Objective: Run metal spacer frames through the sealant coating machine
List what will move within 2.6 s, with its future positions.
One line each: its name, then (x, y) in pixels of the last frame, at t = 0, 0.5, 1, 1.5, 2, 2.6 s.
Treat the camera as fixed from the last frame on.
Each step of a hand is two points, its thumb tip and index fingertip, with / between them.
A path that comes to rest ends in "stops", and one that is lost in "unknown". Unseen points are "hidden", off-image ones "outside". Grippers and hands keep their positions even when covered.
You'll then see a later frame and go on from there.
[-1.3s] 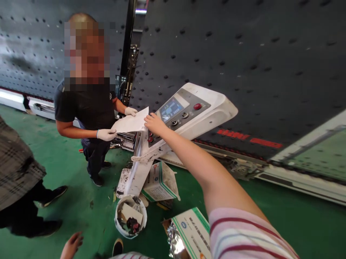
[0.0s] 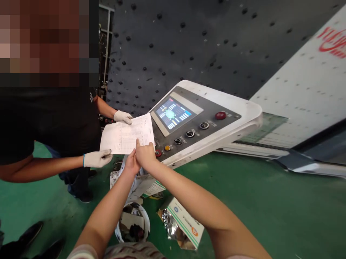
right hand: (140, 149)/(139, 138) (140, 145)/(139, 135) (140, 145)/(139, 135) (142, 146)/(143, 136) (131, 151)/(131, 139) (134, 147)/(131, 138)

